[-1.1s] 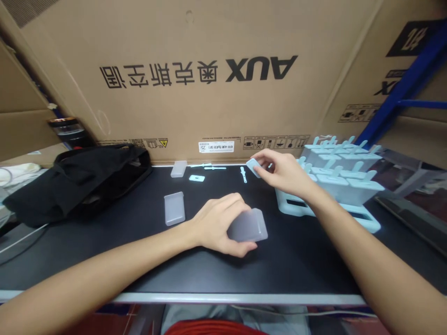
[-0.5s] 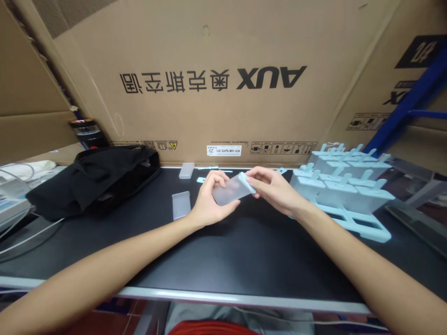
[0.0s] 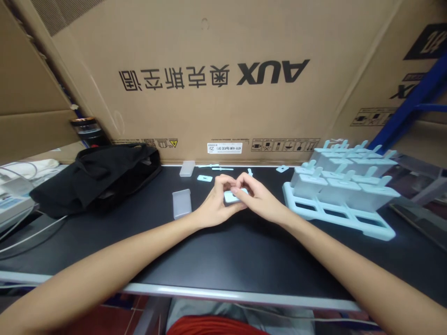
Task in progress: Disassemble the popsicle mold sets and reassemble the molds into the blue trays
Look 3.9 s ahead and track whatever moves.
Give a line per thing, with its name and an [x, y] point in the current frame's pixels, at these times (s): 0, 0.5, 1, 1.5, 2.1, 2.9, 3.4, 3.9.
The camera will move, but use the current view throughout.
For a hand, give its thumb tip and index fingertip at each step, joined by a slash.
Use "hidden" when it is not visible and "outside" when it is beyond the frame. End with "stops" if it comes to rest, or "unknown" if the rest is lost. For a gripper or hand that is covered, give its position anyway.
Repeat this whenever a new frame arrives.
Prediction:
translucent popsicle mold: [233, 203] [234, 203] [235, 204] [238, 210] [236, 212] [261, 203] [311, 196] [311, 198]
light blue slotted lid: [235, 195] [234, 191] [237, 190] [238, 199] [239, 198] [268, 192] [315, 183] [317, 189]
light blue popsicle stick: [250, 172] [250, 172] [250, 172] [253, 185] [252, 179] [270, 186] [317, 177] [319, 181]
left hand: [245, 205]/[234, 186] [242, 197]/[248, 180] [245, 200]/[251, 191] [246, 206]/[247, 188] [249, 211]/[240, 196] [254, 225]/[250, 203] [255, 231]/[256, 223] [253, 232]/[254, 226]
right hand: [232, 188]/[239, 193] [239, 187]/[246, 189] [246, 183]/[244, 182] [259, 189]/[255, 181] [249, 181]/[253, 175] [272, 199]/[273, 189] [316, 192]/[321, 183] unknown

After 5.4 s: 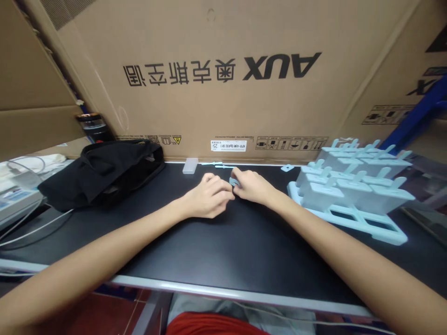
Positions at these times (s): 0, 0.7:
left hand: [222, 198]/[231, 196] [228, 199]/[230, 180]

